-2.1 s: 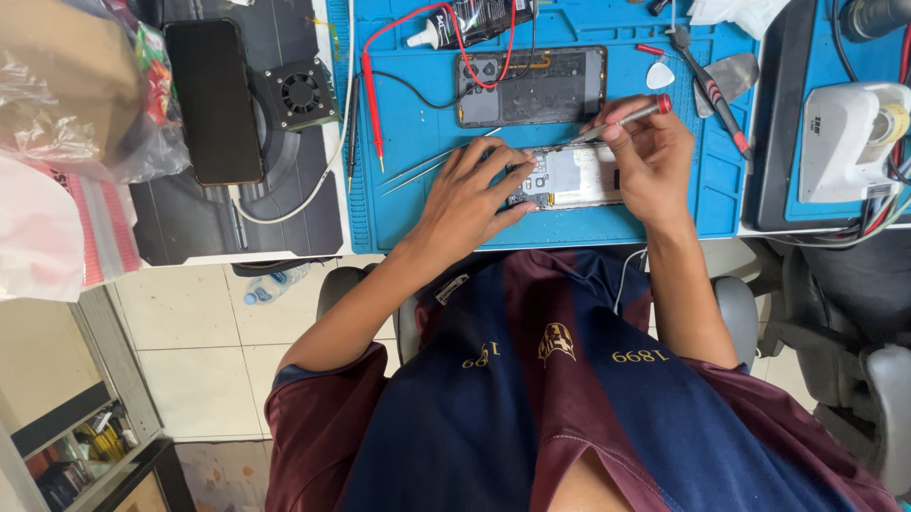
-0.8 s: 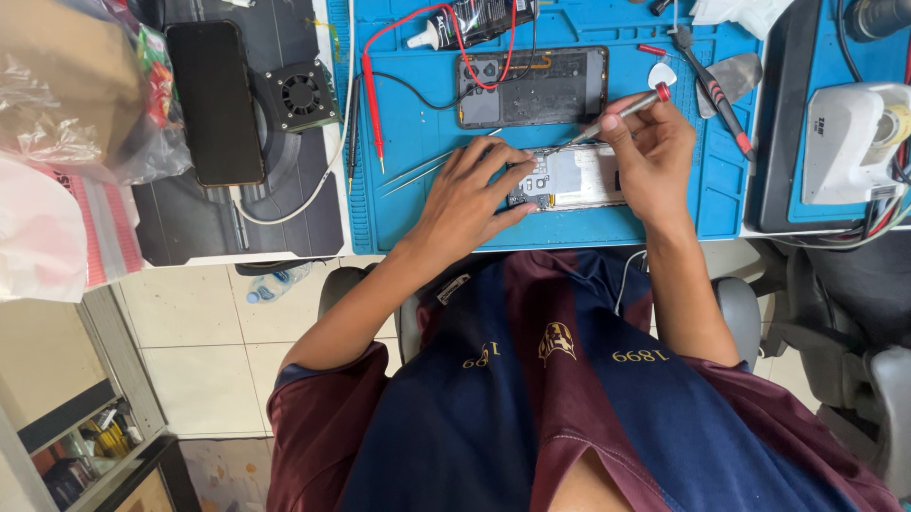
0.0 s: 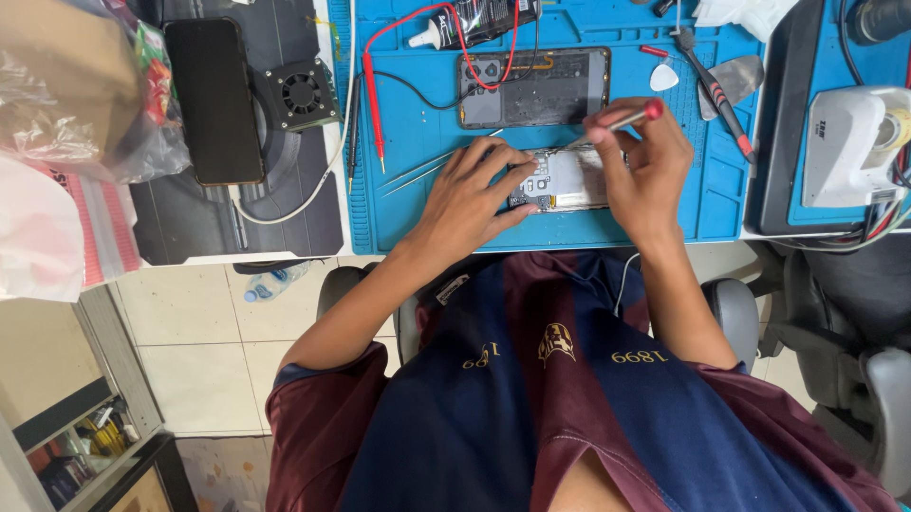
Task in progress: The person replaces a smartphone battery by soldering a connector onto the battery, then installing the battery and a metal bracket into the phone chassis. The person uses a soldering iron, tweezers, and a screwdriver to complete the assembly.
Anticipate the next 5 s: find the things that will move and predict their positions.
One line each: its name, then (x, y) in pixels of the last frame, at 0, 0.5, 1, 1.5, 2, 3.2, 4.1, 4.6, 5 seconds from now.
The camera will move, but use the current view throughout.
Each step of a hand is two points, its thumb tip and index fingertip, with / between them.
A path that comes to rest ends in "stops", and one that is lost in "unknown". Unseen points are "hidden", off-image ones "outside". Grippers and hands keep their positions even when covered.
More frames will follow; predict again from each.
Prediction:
silver precision screwdriver with red cap: (612, 127) (554, 150) (602, 159) (601, 152) (589, 145) (643, 88) (627, 104) (573, 120) (558, 133)
left hand: (533, 213)/(531, 167) (531, 214)/(529, 171) (536, 211)/(528, 167) (521, 100)/(533, 87) (519, 82)/(516, 76) (550, 114)/(542, 106) (559, 132)/(554, 104) (541, 145)/(548, 110) (534, 147)/(545, 121)
right hand: (595, 133)/(605, 121) (549, 163)/(565, 118) (571, 158)/(584, 117) (570, 160)/(583, 114) (580, 142)/(571, 110) (668, 82)/(708, 29) (636, 89)/(661, 46) (580, 106)/(580, 67) (571, 117)/(560, 85)

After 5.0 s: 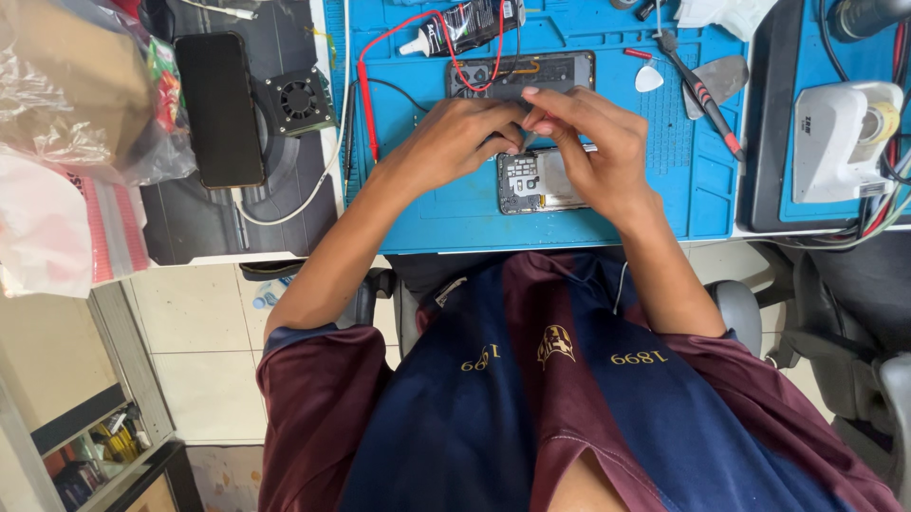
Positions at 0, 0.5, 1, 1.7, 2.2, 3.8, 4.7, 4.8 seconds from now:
silver precision screwdriver with red cap: (532, 132) (528, 139) (520, 147) (526, 141) (614, 97) hidden hidden hidden
opened Vivo smartphone without back cover: (562, 179) (562, 179) (558, 178) (562, 179) (587, 151) (641, 11) (603, 31) (603, 32)
left hand: (516, 148)/(526, 123) (512, 168)/(515, 128) (511, 224)/(505, 125) (512, 218)/(505, 133) (563, 196)/(531, 66) outside outside outside
right hand: (546, 117)/(530, 87) (532, 138)/(522, 98) (519, 144)/(504, 110) (522, 144)/(516, 101) (592, 197)/(594, 105) outside outside/(565, 1) outside

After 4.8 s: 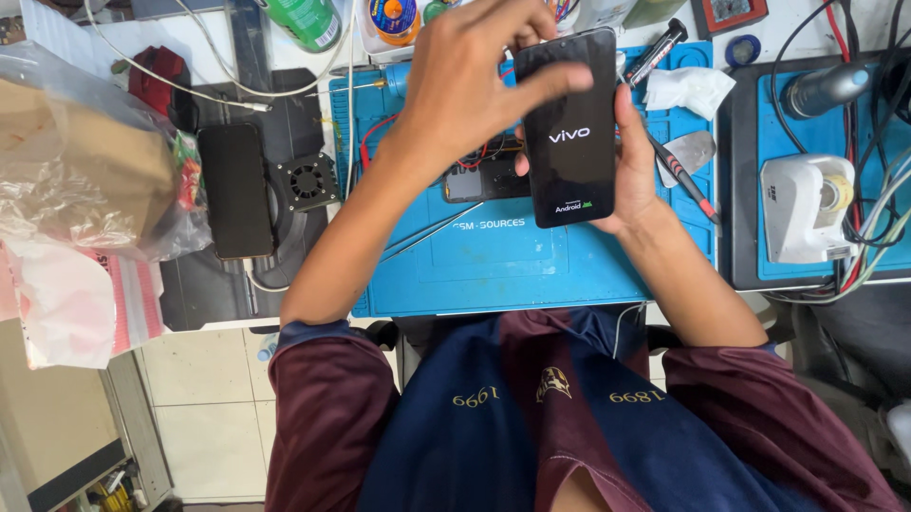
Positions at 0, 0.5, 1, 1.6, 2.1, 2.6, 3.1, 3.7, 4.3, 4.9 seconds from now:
silver precision screwdriver with red cap: hidden hidden hidden hidden hidden hidden (532, 236) (536, 233) (577, 187) (580, 206)
opened Vivo smartphone without back cover: (569, 128) (569, 132) (568, 131) (569, 125) (567, 142) (548, 171) (523, 263) (521, 255) (525, 264) (525, 264)
left hand: (572, 69)/(542, 30) (555, 24)/(538, 20) outside outside outside outside (431, 238)/(426, 213) (473, 194)/(471, 185) (485, 191)/(483, 187) (504, 226)/(493, 213)
right hand: (634, 83)/(535, 103) (630, 90)/(532, 107) (633, 91)/(533, 106) (634, 80)/(533, 97) (637, 98)/(545, 117) (572, 154)/(534, 167) (506, 291)/(517, 227) (502, 290)/(515, 221) (558, 225)/(554, 182) (579, 205)/(596, 167)

